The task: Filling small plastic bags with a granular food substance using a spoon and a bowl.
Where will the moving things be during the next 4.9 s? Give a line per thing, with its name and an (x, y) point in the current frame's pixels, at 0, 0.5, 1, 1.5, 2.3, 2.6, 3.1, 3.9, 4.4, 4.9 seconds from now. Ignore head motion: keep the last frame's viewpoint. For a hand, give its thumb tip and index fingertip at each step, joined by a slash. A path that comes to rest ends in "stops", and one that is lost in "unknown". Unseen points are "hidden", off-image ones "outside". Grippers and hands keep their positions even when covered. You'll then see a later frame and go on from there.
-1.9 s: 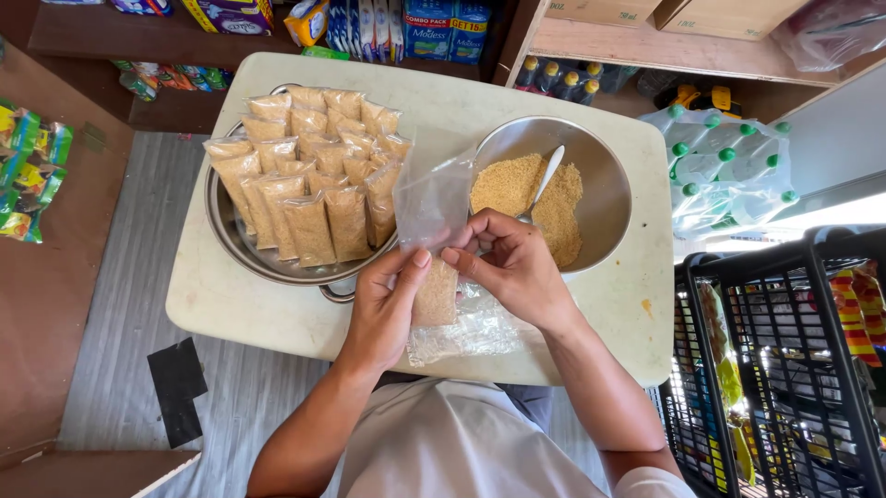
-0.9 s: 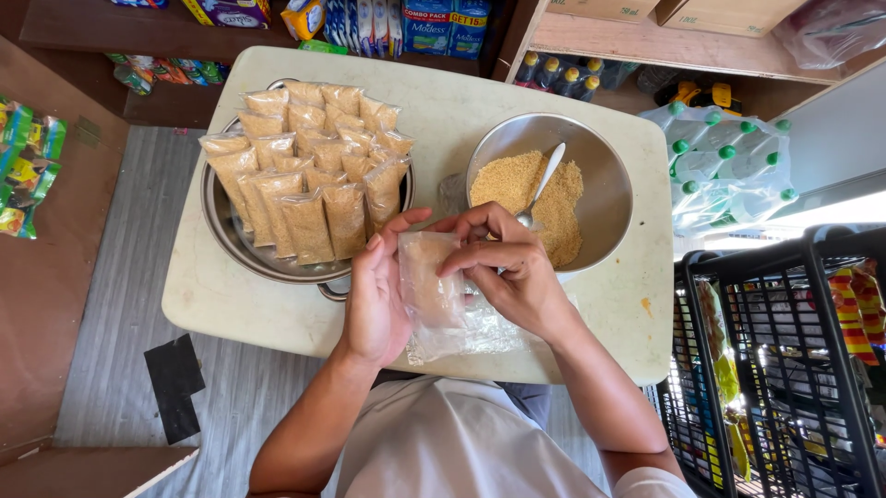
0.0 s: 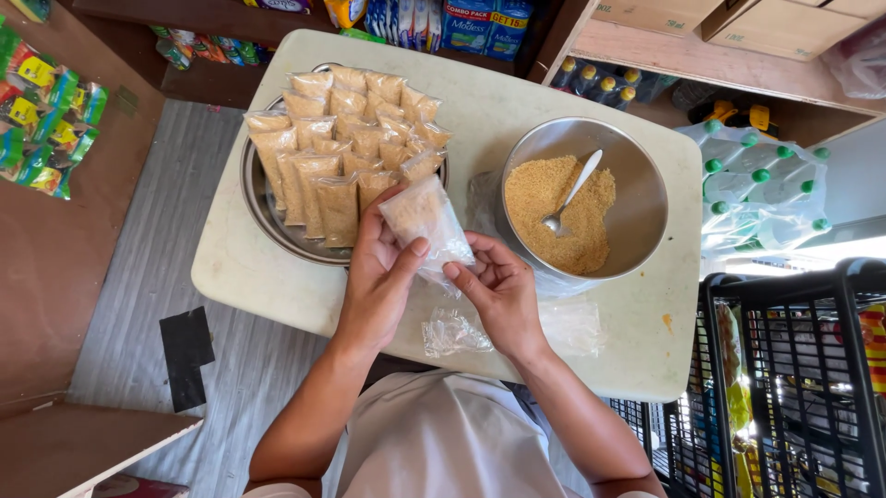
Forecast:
filled clear plastic packet of granules: (425, 228) (410, 226) (404, 242) (402, 261) (417, 268) (421, 259) (420, 262) (427, 262) (376, 245) (359, 214)
left hand: (427, 241)/(405, 187) (431, 252)/(409, 223) (407, 259)/(398, 225) (413, 283)/(392, 255) (423, 291)/(425, 245) (420, 284)/(425, 234) (422, 281)/(425, 240) (418, 282)/(425, 241) (375, 264)/(367, 237) (363, 227)/(358, 186)
right hand: (450, 271)/(456, 236) (440, 272)/(441, 260) (445, 262)/(447, 222) (437, 262)/(445, 226) (434, 252)/(445, 244) (436, 234)/(444, 227) (436, 243)/(442, 233) (443, 273)/(435, 204) (420, 235)/(419, 215) (418, 232)/(423, 197)

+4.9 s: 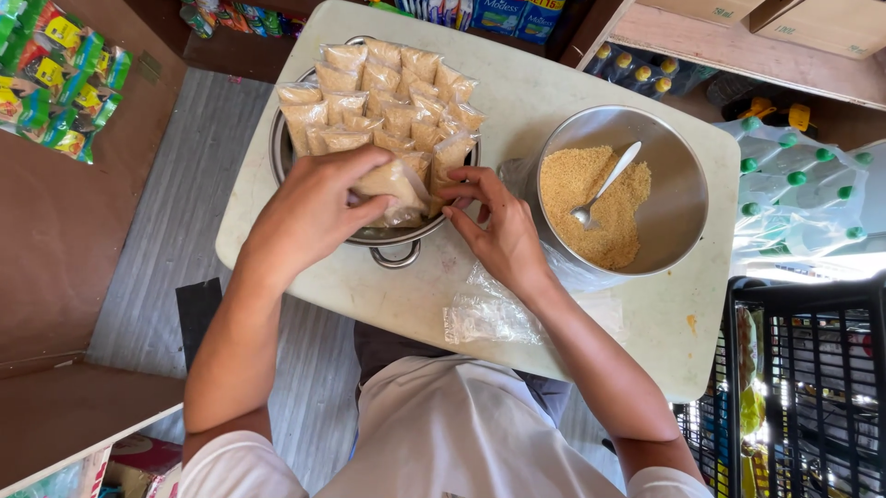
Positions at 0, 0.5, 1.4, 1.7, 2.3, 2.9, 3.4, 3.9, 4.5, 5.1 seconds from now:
filled clear plastic packet of granules: (392, 188) (414, 196) (443, 174) stops
long clear plastic bag: hidden hidden hidden hidden hidden (549, 244) (583, 173) (597, 187) (620, 184) (623, 180)
stack of empty clear plastic bags: (509, 322) (509, 322) (509, 322) (509, 322) (537, 290) (534, 301) (583, 328) stops
left hand: (394, 202)/(392, 160) (408, 206)/(420, 165) (472, 259)/(466, 246) (515, 302)/(514, 273) (513, 255)/(520, 225) (524, 229)/(526, 204) (561, 146)/(558, 109) (573, 129)/(558, 93) (632, 229)/(634, 155) (612, 188)/(604, 180)
right hand: (448, 211)/(456, 175) (448, 247)/(450, 230) (494, 251)/(492, 241) (543, 261)/(542, 261) (627, 285)/(635, 265) (603, 288)/(622, 266) (657, 256)/(660, 225) (643, 238)/(642, 199) (686, 180)/(693, 167) (661, 204)/(699, 176)

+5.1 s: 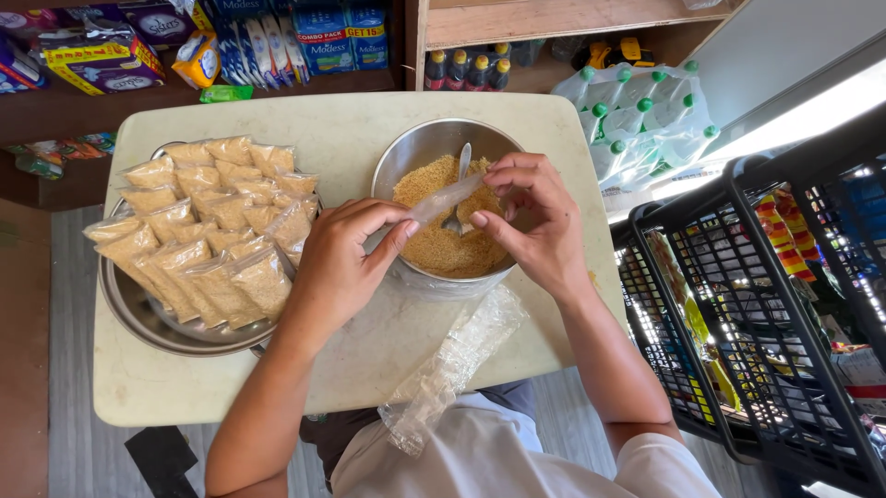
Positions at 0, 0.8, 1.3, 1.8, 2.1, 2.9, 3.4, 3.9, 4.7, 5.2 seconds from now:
long clear plastic bag: (426, 212) (418, 190) (418, 204) (412, 217) (406, 225) (398, 262) (414, 223) (412, 207) (390, 202) (378, 203)
stack of empty clear plastic bags: (454, 365) (454, 365) (454, 365) (454, 365) (454, 365) (454, 314) (410, 299) stops
metal spoon: (460, 187) (460, 187) (460, 187) (460, 187) (460, 187) (460, 187) (460, 187) (460, 187) (460, 198) (451, 166)
left hand: (414, 226)/(408, 219) (408, 219)/(390, 206) (390, 241)/(380, 234) (385, 255)/(363, 239) (403, 267)/(380, 214) (425, 344)/(443, 317) (437, 254)/(403, 188) (411, 229)/(404, 194) (404, 203)/(385, 187) (393, 207)/(373, 192)
right hand: (474, 217)/(490, 181) (470, 169)/(477, 162) (486, 175)/(494, 169) (482, 191)/(490, 184) (475, 180)/(485, 172) (474, 194)/(483, 189) (452, 194)/(461, 186) (452, 220)/(459, 167) (476, 172)/(466, 169) (490, 148)/(475, 125)

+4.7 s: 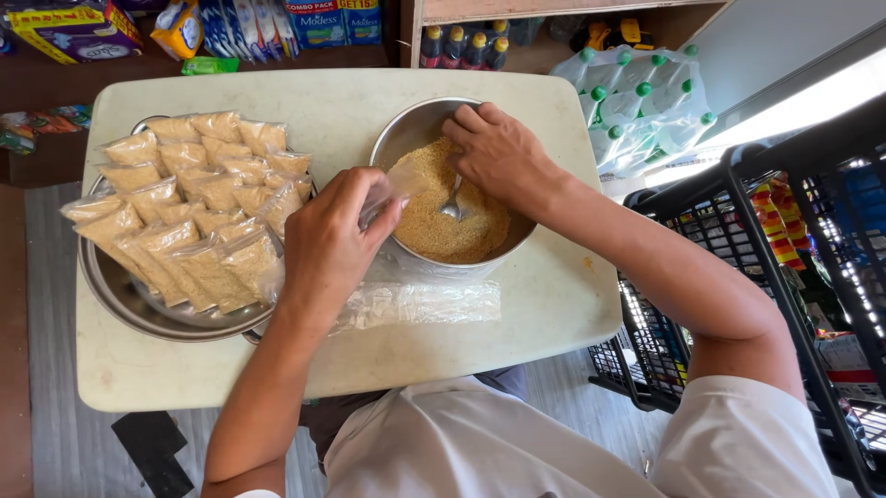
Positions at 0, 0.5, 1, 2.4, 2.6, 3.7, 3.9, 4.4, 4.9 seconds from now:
metal spoon: (455, 190) (445, 156) (434, 191) (436, 176) (416, 180) (443, 203) (447, 202) (464, 165) (458, 158)
left hand: (398, 198)/(378, 182) (387, 202)/(365, 187) (388, 203)/(364, 189) (415, 214)/(394, 176) (419, 205)/(392, 176) (396, 206)/(373, 180) (398, 207)/(375, 181) (403, 208)/(380, 182) (414, 212)/(390, 183)
right hand: (473, 163)/(462, 159) (487, 137)/(471, 113) (449, 191)/(445, 181) (466, 173)/(452, 160) (451, 182)/(438, 166) (470, 190)/(457, 185) (465, 195)/(455, 194) (508, 150)/(487, 148) (502, 142)/(480, 137)

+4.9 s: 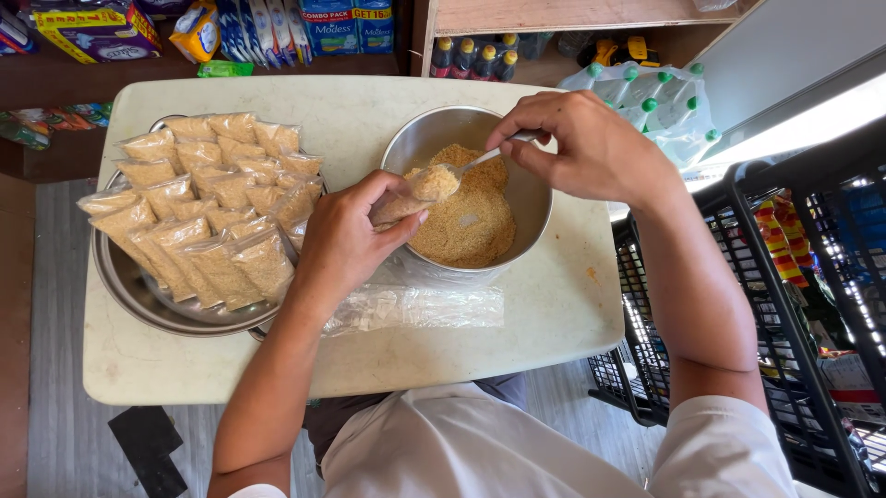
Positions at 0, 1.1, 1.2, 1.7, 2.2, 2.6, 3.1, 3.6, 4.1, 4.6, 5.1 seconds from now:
metal spoon: (473, 163) (483, 151) (466, 167) (446, 207) (487, 158) (486, 155) (459, 176) (441, 178) (500, 132) (493, 174) (483, 213)
right hand: (513, 152)/(492, 146) (517, 146)/(512, 135) (501, 162)/(488, 151) (460, 200)/(452, 198) (522, 150)/(509, 143) (522, 141)/(511, 131) (501, 167)/(474, 156) (489, 183)/(464, 165) (545, 119)/(538, 120) (520, 166)/(507, 156) (511, 202)/(493, 206)

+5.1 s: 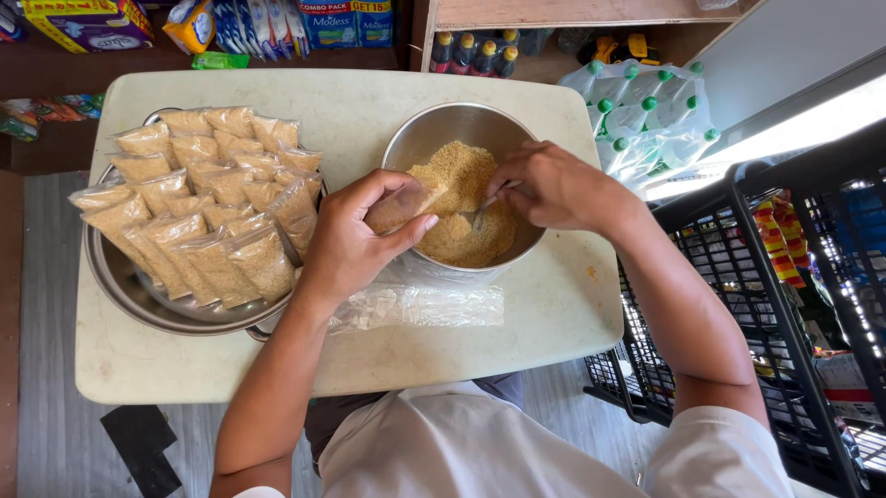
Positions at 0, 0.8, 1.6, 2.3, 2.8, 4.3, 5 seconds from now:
metal spoon: (483, 209) (496, 157) (440, 185) (480, 211) (488, 171) (453, 208) (495, 147)
right hand: (511, 199)/(493, 202) (529, 147)/(520, 133) (491, 193)/(462, 170) (501, 207)/(471, 195) (525, 160)/(501, 154) (473, 191)/(461, 191) (529, 138)/(525, 126)

